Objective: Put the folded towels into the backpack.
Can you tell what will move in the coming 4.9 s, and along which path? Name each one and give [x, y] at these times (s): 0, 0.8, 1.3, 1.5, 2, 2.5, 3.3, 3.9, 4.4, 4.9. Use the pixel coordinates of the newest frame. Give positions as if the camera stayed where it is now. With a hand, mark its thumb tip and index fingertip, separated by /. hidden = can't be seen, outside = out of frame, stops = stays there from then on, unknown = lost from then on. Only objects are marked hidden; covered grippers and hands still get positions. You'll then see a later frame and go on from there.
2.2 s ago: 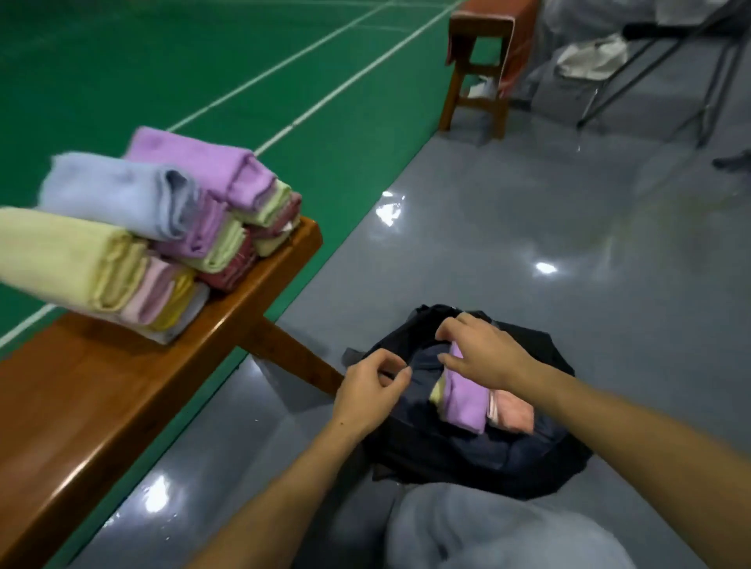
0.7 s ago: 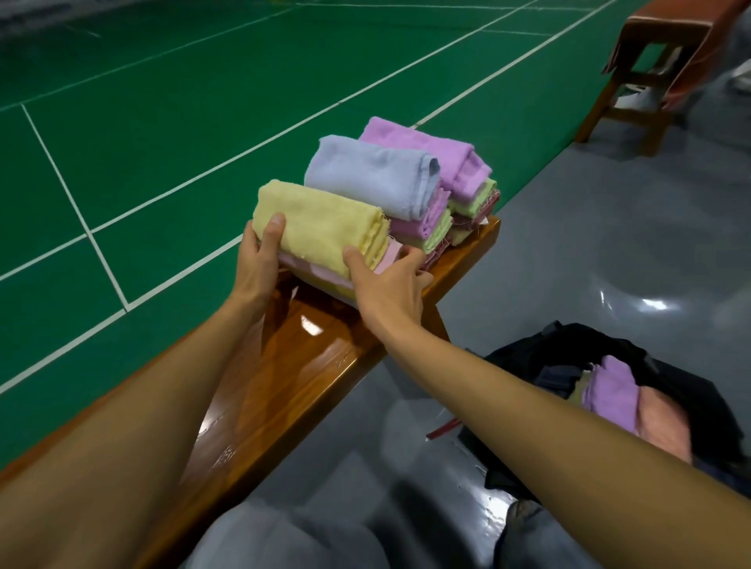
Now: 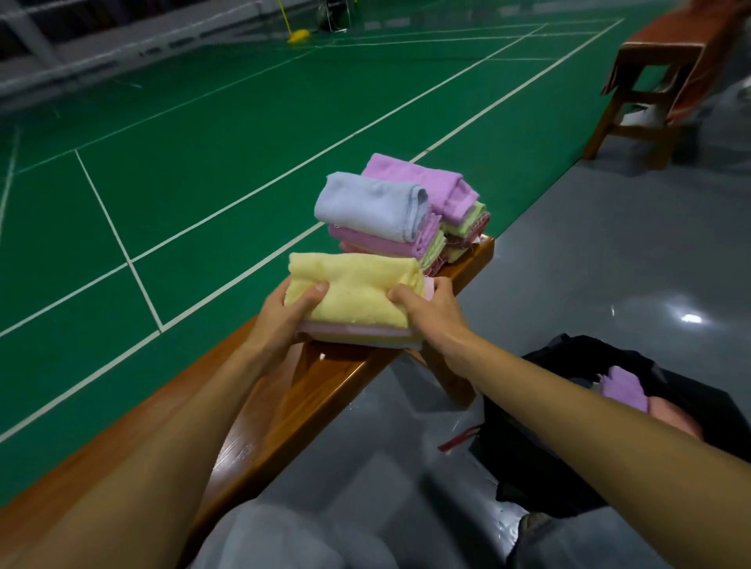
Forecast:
yellow-topped towel stack: [356, 298] [568, 400] [564, 406] [567, 403] [563, 413] stops
left hand: [325, 288]/[324, 278] [570, 410]/[536, 395] [570, 421]/[546, 410] [562, 419]/[543, 406] [539, 361]/[535, 361] [344, 227]/[333, 233] [334, 205]/[361, 221] [323, 211]/[359, 241] [326, 208]/[328, 216] [346, 197]/[338, 204]
right hand: [387, 287]/[420, 282] [602, 380]/[591, 365] [583, 379]/[578, 362] [586, 381]/[582, 361] [561, 358]/[561, 344] [411, 239]/[441, 233] [398, 212]/[438, 230] [397, 226]/[430, 241] [408, 219]/[439, 238] [406, 217]/[436, 237]

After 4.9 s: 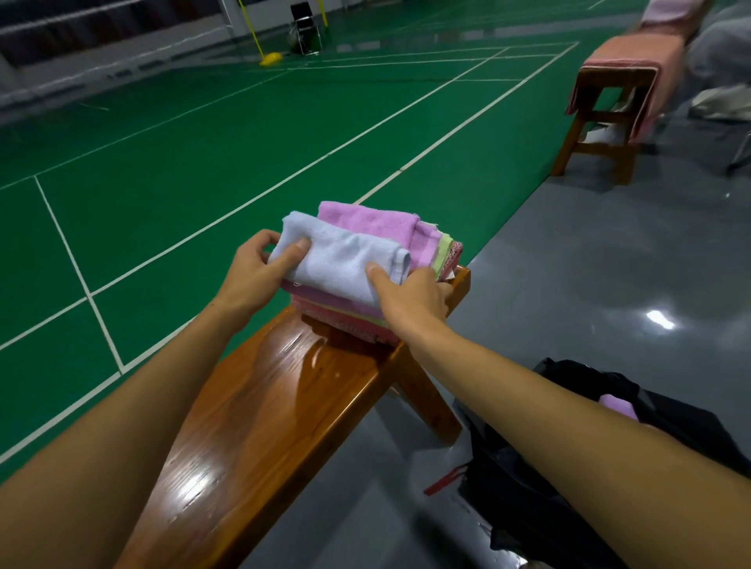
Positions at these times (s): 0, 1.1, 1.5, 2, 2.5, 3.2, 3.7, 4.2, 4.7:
light blue folded towel: [341, 258] [370, 210] [386, 224] [447, 229] [464, 234] [620, 324] [673, 541] [666, 552] [651, 546]
purple, green and speckled towel stack: [399, 235] [399, 235] [430, 255] [464, 245] [482, 249] [637, 361] outside outside outside
left hand: [306, 240]/[298, 246] [336, 189]/[319, 195] [370, 204]/[361, 214] [433, 221]/[422, 228] [456, 222]/[442, 229] [609, 310]/[562, 297] [656, 522]/[614, 496] [642, 532]/[604, 518] [640, 542]/[592, 502]
right hand: [373, 260]/[408, 276] [408, 198]/[426, 195] [414, 219]/[432, 231] [468, 221]/[475, 230] [491, 237]/[495, 240] [661, 335]/[638, 333] [716, 546]/[696, 543] [748, 527]/outside [687, 554]/[697, 541]

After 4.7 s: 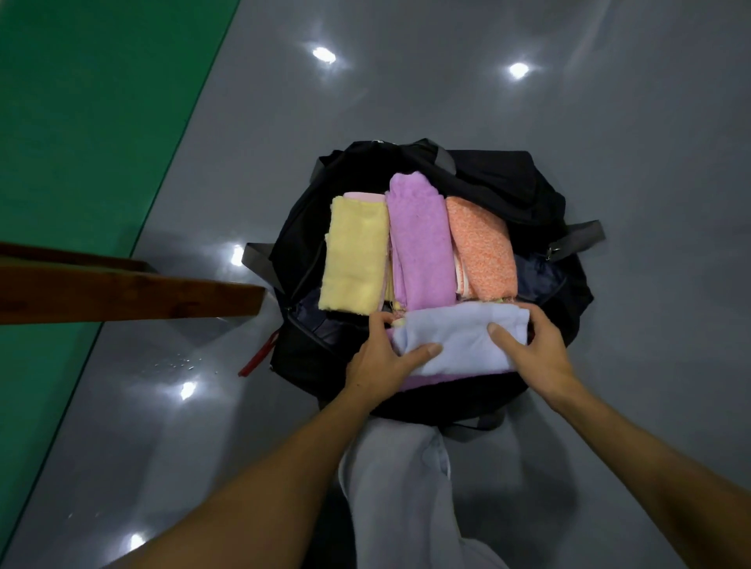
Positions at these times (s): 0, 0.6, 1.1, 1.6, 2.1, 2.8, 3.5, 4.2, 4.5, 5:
light blue folded towel: [460, 338] [459, 343] [452, 351] stops
purple, green and speckled towel stack: [437, 380] [418, 383] [456, 324] stops
green and red towel stack: outside outside outside outside outside [229, 358] [358, 368] [326, 366] [341, 378] [342, 379]
purple folded towel: hidden hidden hidden hidden hidden [117, 300] [325, 334] [307, 326] [308, 334] [296, 324]
left hand: [441, 348]/[398, 319] [392, 352]/[361, 344] outside/[14, 409] unknown
right hand: [493, 330]/[505, 309] [490, 326]/[528, 304] [175, 367]/[245, 281] unknown

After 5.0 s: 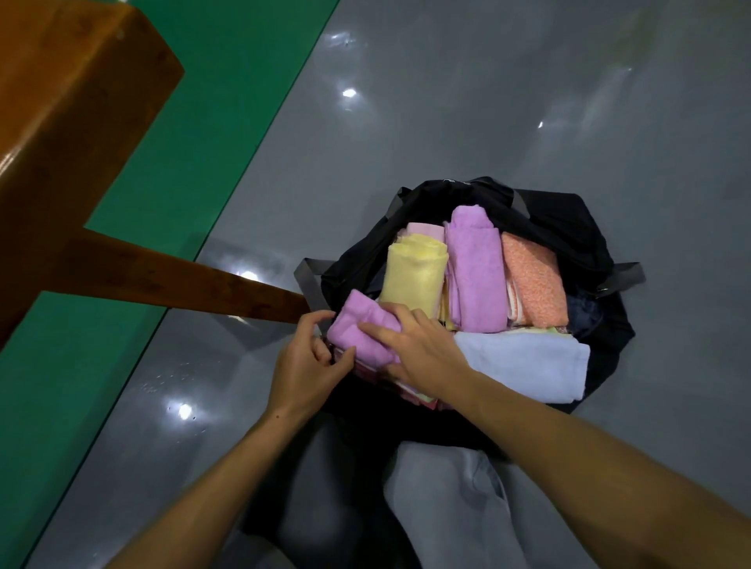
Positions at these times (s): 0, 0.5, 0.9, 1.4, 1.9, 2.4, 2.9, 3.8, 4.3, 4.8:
light blue folded towel: [522, 366] [522, 366] [522, 366] [513, 383] [490, 367] [525, 367] [536, 378] [490, 398] [486, 402] [487, 410]
purple, green and speckled towel stack: [528, 332] [528, 332] [528, 332] [528, 332] [528, 332] [528, 332] [528, 332] [516, 360] [525, 360] [525, 361]
green and red towel stack: [399, 389] [379, 322] [419, 403] [447, 377] [447, 377] hidden hidden [427, 372] [424, 379] [423, 372]
purple folded towel: [367, 332] [367, 342] [373, 337] [408, 340] [408, 340] [408, 340] [408, 340] [405, 354] [398, 365] [396, 368]
left hand: [355, 352]/[335, 320] [362, 365]/[358, 370] [357, 371]/[357, 374] [447, 421]/[431, 401] [470, 439]/[480, 410] [521, 376]/[535, 364] [509, 391]/[531, 366] [378, 378]/[411, 332] [387, 381]/[396, 354] [380, 370]/[394, 353]
right hand: [379, 362]/[366, 326] [385, 363]/[372, 341] [371, 381]/[366, 336] [543, 420]/[522, 383] [519, 382]/[500, 361] [526, 415]/[520, 409] [560, 439]/[577, 425] [535, 403]/[519, 383] [539, 416]/[529, 405] [544, 413]/[528, 406]

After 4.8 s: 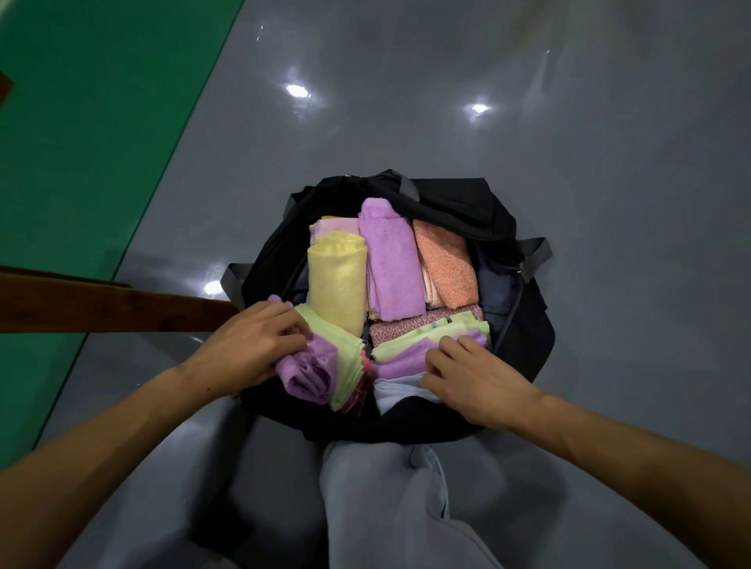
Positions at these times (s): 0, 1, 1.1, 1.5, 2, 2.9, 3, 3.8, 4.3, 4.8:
light blue folded towel: [405, 392] [408, 384] [412, 355] [391, 254] [380, 255] [409, 277] [406, 275] hidden hidden hidden
purple, green and speckled towel stack: [422, 341] [399, 349] stops
green and red towel stack: [345, 364] [327, 354] stops
purple folded towel: [306, 364] [313, 360] [311, 346] [337, 278] [341, 275] [332, 284] [331, 285] [348, 331] stops
black zippered bag: [393, 305] [393, 305] [393, 305] [393, 305] [393, 305] [371, 301] [372, 302] [387, 309] [385, 297] [380, 309]
left hand: [294, 368]/[306, 349] [308, 365]/[303, 352] [310, 361]/[294, 342] [351, 275]/[316, 250] [349, 273]/[334, 250] [260, 189]/[270, 195] [265, 197]/[273, 203] [331, 286]/[326, 280] [371, 340]/[360, 334] [396, 343]/[390, 323]
right hand: [454, 388]/[440, 383] [439, 400]/[431, 373] [444, 374]/[441, 347] [393, 261]/[408, 253] [365, 281]/[368, 233] [333, 294]/[338, 254] [339, 300]/[339, 252] [405, 315]/[418, 314] [411, 305]/[414, 309] [519, 310]/[517, 304]

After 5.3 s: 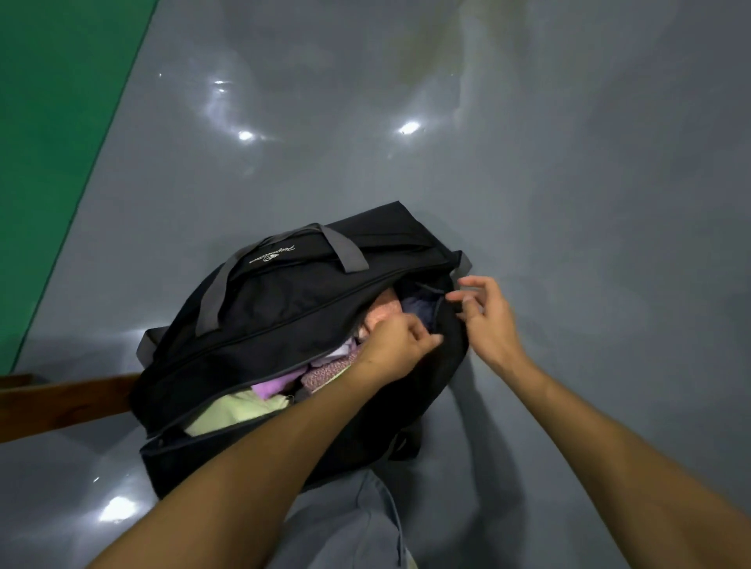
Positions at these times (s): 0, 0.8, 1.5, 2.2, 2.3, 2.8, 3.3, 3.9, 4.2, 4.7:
black zippered bag: [305, 352] [304, 360] [307, 358] [307, 357] [308, 356] [313, 352] [302, 358] [299, 363] [291, 368] [286, 366]
left hand: [442, 339]/[417, 351] [378, 344]/[361, 350] [395, 347]/[379, 350] [429, 297]/[433, 302] [418, 295]/[426, 310] [428, 302]/[430, 304] [356, 339]/[359, 343] [228, 393]/[235, 397] [182, 419]/[191, 422] [126, 443]/[133, 448]
right hand: [472, 300]/[464, 285] [419, 301]/[421, 302] [448, 295]/[453, 301] [454, 305]/[444, 298] [456, 303]/[441, 284] [472, 296]/[471, 288] [398, 334]/[394, 312] [311, 386]/[312, 349] [269, 381]/[272, 367] [154, 425]/[156, 407]

